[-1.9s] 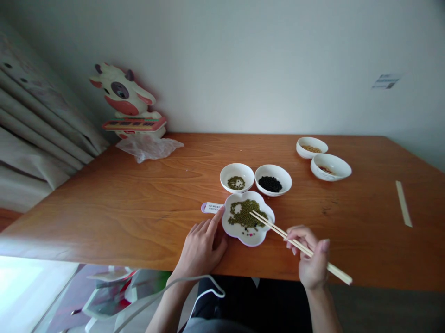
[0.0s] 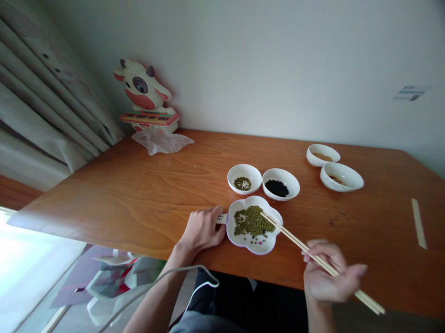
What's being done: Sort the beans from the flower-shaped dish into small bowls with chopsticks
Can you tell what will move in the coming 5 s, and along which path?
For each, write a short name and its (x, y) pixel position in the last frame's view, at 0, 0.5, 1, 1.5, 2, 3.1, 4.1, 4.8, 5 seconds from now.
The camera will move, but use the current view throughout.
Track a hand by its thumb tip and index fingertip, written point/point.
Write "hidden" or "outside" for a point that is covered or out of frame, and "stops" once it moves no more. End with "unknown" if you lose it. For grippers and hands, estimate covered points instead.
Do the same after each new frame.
pair of wooden chopsticks: (323, 263) (327, 263) (318, 259) (308, 253) (301, 253) (295, 248) (293, 248) stops
left hand: (220, 224)/(218, 223) (221, 228)/(216, 229) (217, 226)/(218, 221) (211, 225)/(208, 215) (221, 227)/(214, 241) stops
right hand: (372, 276)/(313, 257) (382, 282)/(321, 260) (367, 268)/(311, 256) (338, 249)/(297, 249) (330, 254)/(289, 252) (333, 254)/(284, 247) (315, 244)/(280, 247) (309, 242)/(279, 249) (310, 246)/(277, 249)

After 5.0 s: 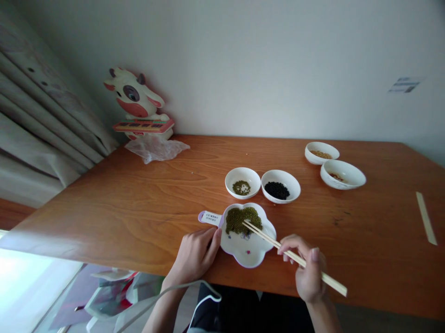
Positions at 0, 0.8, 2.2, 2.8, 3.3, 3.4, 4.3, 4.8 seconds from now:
pair of wooden chopsticks: (295, 257) (295, 255) (283, 259) (277, 255) (275, 254) (275, 255) (271, 249) (274, 248)
right hand: (315, 252)/(281, 256) (312, 247)/(282, 255) (294, 253)/(272, 256) (274, 246)/(270, 256) (272, 247)/(268, 256) (271, 248)/(268, 257) (275, 239)/(263, 248) (281, 240)/(265, 245)

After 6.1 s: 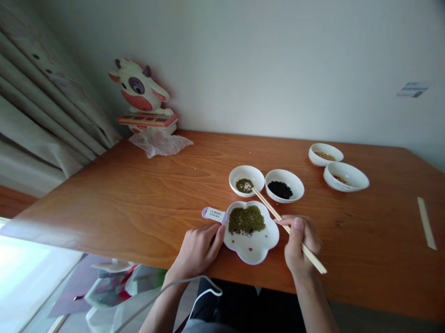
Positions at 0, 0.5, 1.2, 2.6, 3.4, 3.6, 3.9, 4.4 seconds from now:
pair of wooden chopsticks: (289, 229) (292, 243) (280, 247) stops
right hand: (296, 224)/(282, 224) (301, 236)/(282, 238) (292, 239)/(270, 244) (290, 240)/(269, 246) (290, 242)/(269, 246) (291, 242)/(270, 246) (287, 236)/(271, 246) (293, 239)/(272, 246)

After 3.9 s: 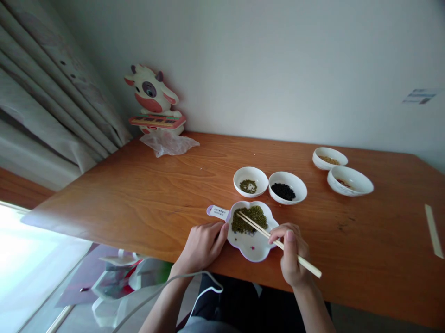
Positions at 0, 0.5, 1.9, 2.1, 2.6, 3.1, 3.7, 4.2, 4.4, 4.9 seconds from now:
pair of wooden chopsticks: (280, 244) (282, 245) (280, 251) (281, 248) (285, 253) (295, 250) (290, 247) (291, 248) (294, 250) (297, 252)
right hand: (289, 236)/(273, 245) (294, 238)/(274, 245) (292, 248)/(269, 251) (293, 244)/(271, 249) (295, 244)/(273, 252) (323, 252)/(284, 246) (305, 239)/(279, 245) (304, 239)/(280, 245) (306, 241)/(281, 247) (323, 250)/(284, 250)

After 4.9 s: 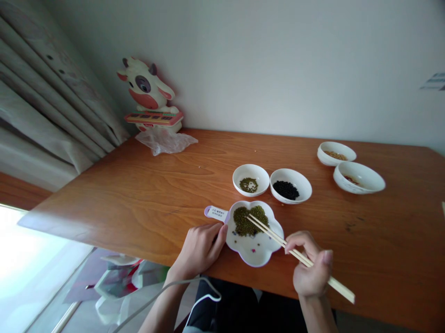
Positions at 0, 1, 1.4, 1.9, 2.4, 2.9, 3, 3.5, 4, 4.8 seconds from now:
pair of wooden chopsticks: (301, 257) (301, 258) (301, 257) (303, 260) (301, 258) (290, 252) (290, 252) (289, 250) stops
right hand: (331, 256)/(287, 254) (334, 258)/(288, 254) (331, 255)/(287, 254) (341, 264)/(290, 258) (337, 261)/(287, 256) (308, 246)/(278, 249) (308, 246)/(279, 249) (303, 242)/(278, 249) (304, 244)/(277, 249) (299, 242)/(277, 249)

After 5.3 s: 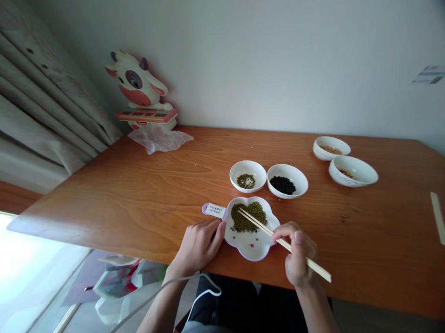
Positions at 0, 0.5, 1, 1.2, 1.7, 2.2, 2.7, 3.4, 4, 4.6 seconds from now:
right hand: (297, 235)/(275, 243) (296, 236)/(275, 244) (299, 241)/(274, 246) (298, 241)/(273, 246) (296, 238)/(273, 245) (301, 239)/(276, 246) (305, 238)/(278, 246) (309, 245)/(276, 246) (287, 234)/(272, 243) (292, 235)/(273, 242)

